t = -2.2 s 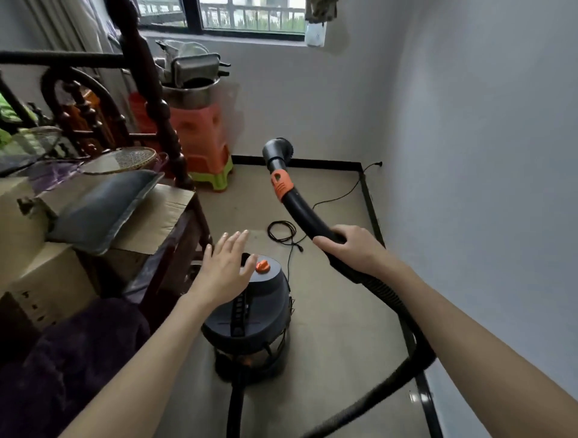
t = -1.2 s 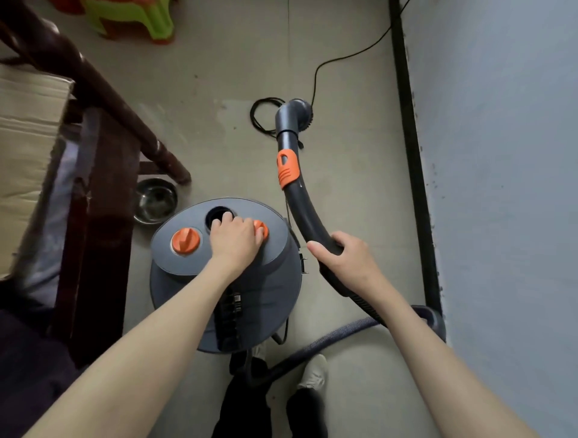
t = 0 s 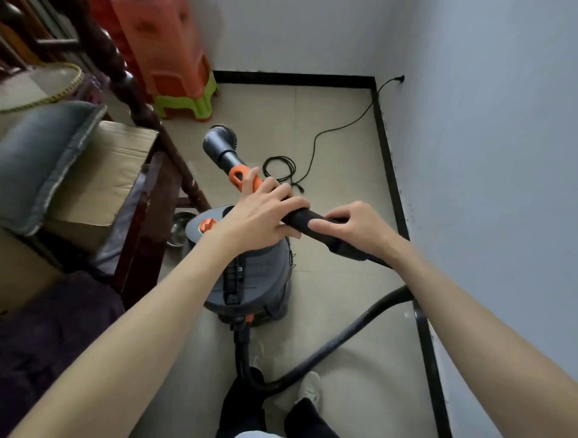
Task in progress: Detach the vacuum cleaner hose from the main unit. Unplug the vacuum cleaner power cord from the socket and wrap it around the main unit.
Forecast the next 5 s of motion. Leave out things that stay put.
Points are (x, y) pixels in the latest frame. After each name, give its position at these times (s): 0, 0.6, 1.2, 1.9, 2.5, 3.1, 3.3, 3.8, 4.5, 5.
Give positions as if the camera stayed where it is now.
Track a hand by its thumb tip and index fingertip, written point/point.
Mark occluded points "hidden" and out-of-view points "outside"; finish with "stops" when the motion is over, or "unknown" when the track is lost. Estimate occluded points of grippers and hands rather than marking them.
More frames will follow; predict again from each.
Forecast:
black ribbed vacuum hose with nozzle: (397, 275) (344, 219) (272, 207) (278, 306) (280, 323) (280, 327) (280, 322) (319, 325) stops
left hand: (299, 227)/(306, 203) (177, 362)/(175, 338) (128, 393)/(103, 376) (206, 330)/(199, 317) (228, 318)/(208, 310) (232, 319)/(214, 320) (231, 318)/(212, 319) (267, 332)/(260, 296) (563, 350)/(543, 279) (459, 151)/(446, 112)
right hand: (308, 221)/(327, 239) (344, 281)/(357, 247) (258, 291)/(267, 244) (259, 326)/(273, 314) (250, 323)/(274, 325) (245, 322)/(267, 328) (246, 320)/(276, 318) (309, 340)/(328, 303) outside (534, 156)/(551, 110)

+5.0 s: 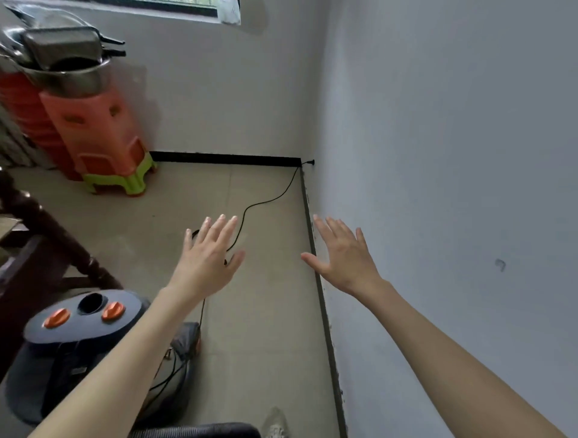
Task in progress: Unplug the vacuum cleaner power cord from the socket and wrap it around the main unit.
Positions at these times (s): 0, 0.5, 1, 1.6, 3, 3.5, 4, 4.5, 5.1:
black power cord with plug: (237, 235) (237, 235) (237, 235) (237, 235) (210, 248) (208, 260) (209, 261) (210, 266) (222, 280)
left hand: (241, 247)/(232, 214) (268, 154)/(261, 135) (273, 118)/(267, 108) (285, 136)/(283, 132) (280, 164)/(280, 167) (242, 176)/(244, 178) (181, 188)/(182, 185) (211, 208)/(211, 212) (187, 231)/(190, 233)
right hand: (302, 250)/(316, 211) (301, 153)/(308, 130) (300, 119)/(305, 108) (306, 140)/(306, 134) (311, 160)/(309, 156) (271, 173)/(270, 174) (224, 182)/(226, 185) (216, 199)/(220, 203) (208, 226)/(206, 224)

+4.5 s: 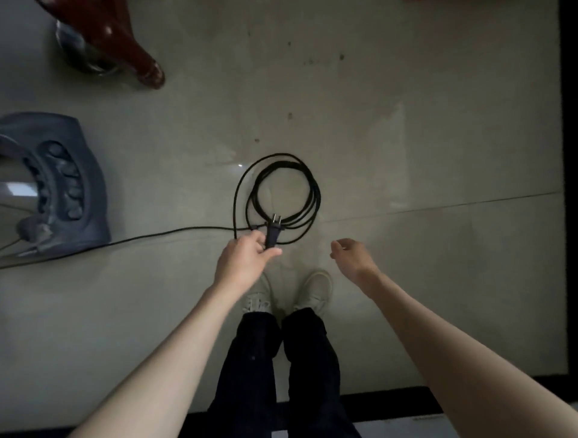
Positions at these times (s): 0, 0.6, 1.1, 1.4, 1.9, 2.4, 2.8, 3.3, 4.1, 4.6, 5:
grey canister vacuum cleaner: (47, 185) (47, 185) (47, 185) (47, 185) (47, 185) (47, 185) (47, 185) (47, 185) (47, 185) outside outside
black power cord with plug: (282, 197) (288, 196) (272, 201) (258, 197) (91, 222) hidden hidden hidden outside outside outside
left hand: (279, 248)/(266, 249) (286, 160)/(286, 168) (257, 176)/(253, 179) (246, 194)/(255, 166) (49, 214)/(23, 215) unknown
right hand: (335, 242)/(332, 249) (313, 199)/(326, 189) (295, 193)/(297, 191) (269, 196)/(265, 195) (94, 181)/(109, 167) unknown

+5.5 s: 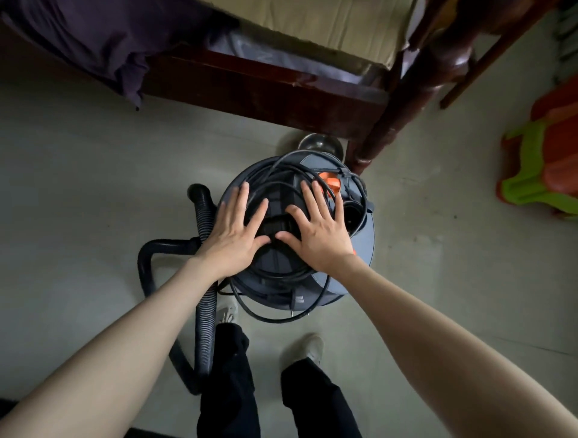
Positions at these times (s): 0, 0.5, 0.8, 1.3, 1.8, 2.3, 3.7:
grey canister vacuum cleaner: (296, 230) (374, 243) (416, 236) (480, 213) (537, 173) (563, 126) (534, 75)
black power cord with plug: (291, 228) (389, 245) (440, 237) (531, 207) outside outside outside
left hand: (267, 236)/(262, 194) (373, 255)/(360, 217) (432, 250)/(416, 222) (525, 229)/(503, 205) outside outside outside
right hand: (276, 231)/(288, 205) (393, 249)/(401, 216) (453, 243)/(466, 221) (540, 209)/(541, 186) outside outside outside

